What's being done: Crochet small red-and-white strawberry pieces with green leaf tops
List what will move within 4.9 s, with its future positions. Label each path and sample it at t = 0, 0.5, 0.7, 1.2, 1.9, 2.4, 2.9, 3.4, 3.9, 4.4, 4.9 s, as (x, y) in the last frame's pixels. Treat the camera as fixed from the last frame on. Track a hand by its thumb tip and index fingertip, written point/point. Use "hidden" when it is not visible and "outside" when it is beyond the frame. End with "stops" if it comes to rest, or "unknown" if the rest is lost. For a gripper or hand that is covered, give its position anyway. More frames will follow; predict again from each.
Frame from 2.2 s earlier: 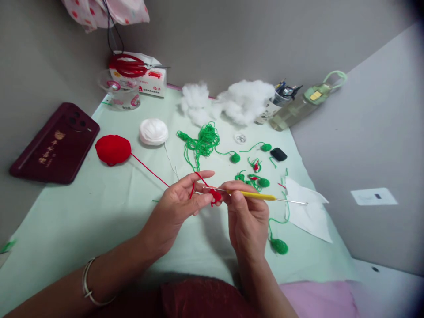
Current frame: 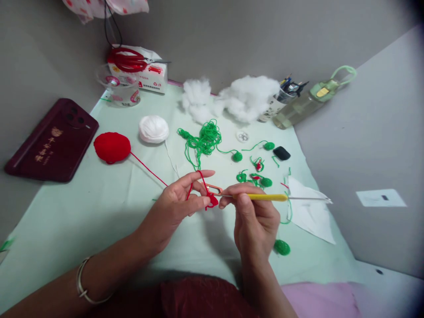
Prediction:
yellow-handled crochet hook: (263, 197) (263, 199) (263, 200) (257, 193) (253, 198) (258, 209) (248, 200) (246, 202) (245, 202) (247, 202) (249, 203)
small red crochet piece: (212, 201) (216, 200) (215, 198) (213, 196) (216, 196) (219, 199) (216, 200) (217, 198) (218, 196) stops
left hand: (214, 194)/(214, 172) (218, 193)/(212, 170) (217, 192)/(211, 170) (216, 191)/(207, 165) (215, 192)/(208, 165) (221, 194)/(214, 173) (220, 195)/(214, 170) (214, 192)/(215, 172) (219, 195)/(218, 179) (211, 189)/(212, 172) (209, 188)/(211, 176)
right hand: (240, 193)/(231, 193) (240, 193)/(229, 191) (239, 193)/(229, 191) (240, 189)/(232, 189) (230, 191)/(224, 188) (228, 198)/(223, 194) (226, 193)/(220, 191) (220, 195)/(224, 194) (220, 194)/(228, 194) (221, 196)/(231, 199) (223, 194)/(230, 198)

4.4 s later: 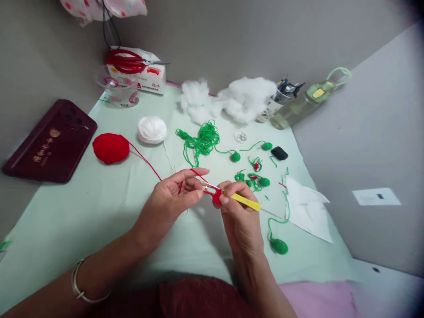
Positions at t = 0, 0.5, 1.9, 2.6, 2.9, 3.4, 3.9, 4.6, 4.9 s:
yellow-handled crochet hook: (244, 201) (246, 202) (242, 212) (235, 237) (258, 198) (221, 249) (253, 201) (264, 202) (251, 199)
small red crochet piece: (217, 199) (218, 197) (213, 195) (212, 195) (210, 196) (211, 197) (212, 198) (205, 194) (211, 198)
right hand: (218, 195)/(228, 198) (220, 193)/(227, 197) (218, 197)/(220, 196) (220, 201)/(211, 192) (237, 193)/(228, 191) (210, 209)/(198, 200) (227, 192)/(217, 190) (239, 193)/(231, 192) (226, 192)/(219, 189)

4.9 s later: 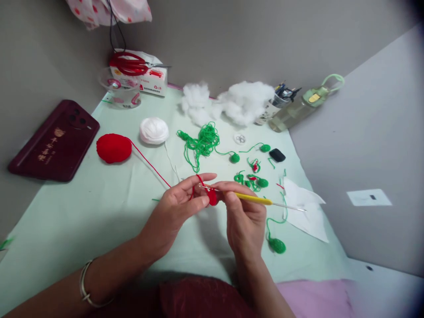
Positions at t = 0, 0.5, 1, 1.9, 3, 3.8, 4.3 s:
yellow-handled crochet hook: (251, 198) (266, 203) (257, 205) (250, 199) (245, 201) (249, 197) (253, 202)
small red crochet piece: (213, 197) (210, 192) (218, 199) (213, 199) (213, 200) (221, 203) (218, 199)
left hand: (211, 192)/(215, 172) (210, 187)/(215, 178) (216, 196)/(218, 176) (213, 195)/(217, 180) (214, 191)/(215, 176) (211, 193)/(214, 181) (204, 185)/(209, 172)
right hand: (228, 191)/(221, 187) (238, 192)/(228, 190) (228, 194)/(222, 190) (224, 192)/(218, 191) (213, 198)/(217, 197) (223, 196)/(232, 199) (220, 195)/(227, 196)

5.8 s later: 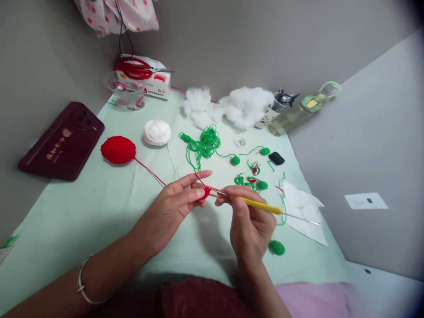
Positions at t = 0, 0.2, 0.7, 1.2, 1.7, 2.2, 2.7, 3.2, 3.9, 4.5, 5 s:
yellow-handled crochet hook: (258, 205) (258, 197) (258, 197) (258, 197) (261, 196) (261, 196) (262, 200) (253, 197) (254, 192) (255, 194) (257, 199)
small red crochet piece: (205, 193) (204, 193) (205, 194) (206, 195) (207, 195) (208, 195) (209, 197) (212, 199) (210, 197) stops
left hand: (207, 186)/(212, 171) (207, 187)/(212, 172) (207, 188)/(210, 169) (208, 189)/(212, 170) (211, 191)/(211, 191) (212, 190)/(209, 192) (211, 194)/(210, 195) (215, 195)/(214, 194) (212, 193)/(210, 193) stops

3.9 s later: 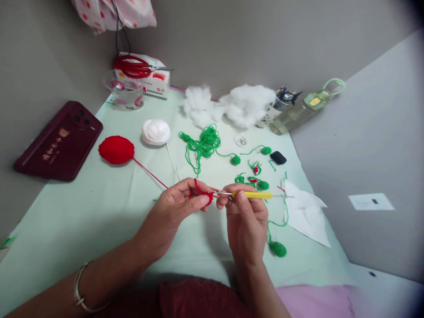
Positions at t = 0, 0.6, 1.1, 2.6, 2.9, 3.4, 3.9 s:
yellow-handled crochet hook: (254, 194) (255, 196) (257, 201) (251, 195) (260, 213) (249, 204) (259, 211)
left hand: (211, 194)/(209, 195) (211, 192)/(209, 194) (211, 193)/(207, 195) (210, 195)/(213, 173) (209, 192)/(209, 171) (208, 194)/(212, 173) (206, 187)/(210, 174)
right hand: (240, 191)/(231, 190) (240, 192)/(230, 193) (236, 196)/(227, 194) (232, 192)/(224, 190) (230, 206)/(218, 199) (228, 196)/(218, 195) (232, 200)/(226, 194)

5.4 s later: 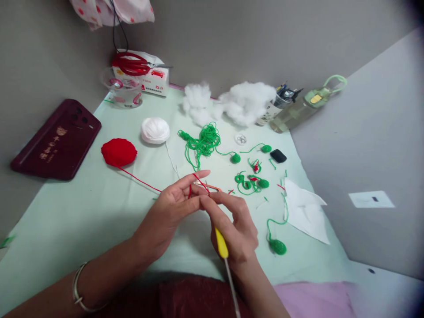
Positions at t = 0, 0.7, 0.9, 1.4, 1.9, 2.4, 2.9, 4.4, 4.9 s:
yellow-handled crochet hook: (221, 241) (238, 224) (258, 201) (255, 194) (251, 194) (251, 200) (259, 206) (257, 193) (268, 214)
small red crochet piece: hidden (206, 203) (204, 194) (203, 194) (207, 198) (208, 197) (206, 199) (208, 202) (206, 197)
left hand: (211, 191)/(212, 172) (210, 190)/(215, 176) (205, 185)/(210, 174) (205, 186)/(208, 170) (210, 190)/(211, 172) (209, 188)/(205, 166) (207, 189)/(208, 171) (210, 193)/(210, 173) (208, 189)/(212, 176)
right hand: (215, 208)/(203, 200) (217, 203)/(210, 193) (238, 193)/(230, 190) (239, 189)/(232, 190) (230, 192)/(222, 191) (226, 192)/(218, 189) (230, 199)/(222, 192) (239, 191)/(228, 193) (236, 203)/(228, 196)

